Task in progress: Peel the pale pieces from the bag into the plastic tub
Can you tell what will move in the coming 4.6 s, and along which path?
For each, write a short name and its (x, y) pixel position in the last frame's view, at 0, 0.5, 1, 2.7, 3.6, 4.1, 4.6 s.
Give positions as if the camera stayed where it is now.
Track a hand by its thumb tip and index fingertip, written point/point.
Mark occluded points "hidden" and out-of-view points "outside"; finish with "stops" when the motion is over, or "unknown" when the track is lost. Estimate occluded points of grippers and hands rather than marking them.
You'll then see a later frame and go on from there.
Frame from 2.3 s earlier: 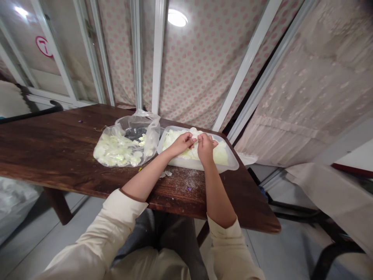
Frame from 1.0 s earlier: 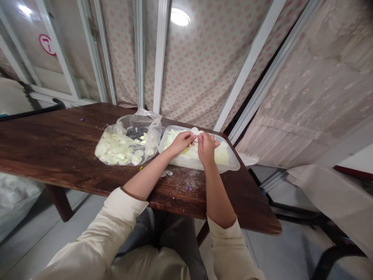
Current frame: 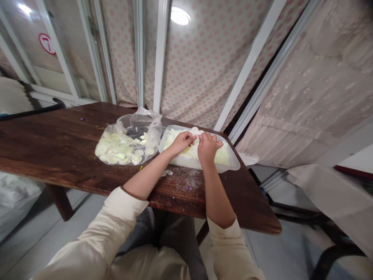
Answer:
left hand: (197, 136)/(193, 141) (197, 135)/(193, 139) (198, 137)/(195, 141) (187, 150)/(191, 137) (192, 133)/(188, 134) (185, 139)/(183, 136) (163, 177)/(165, 173)
right hand: (200, 135)/(199, 139) (205, 134)/(205, 136) (201, 135)/(199, 139) (209, 146)/(210, 147) (219, 140)/(215, 147) (218, 155)/(214, 149) (219, 150)/(218, 150)

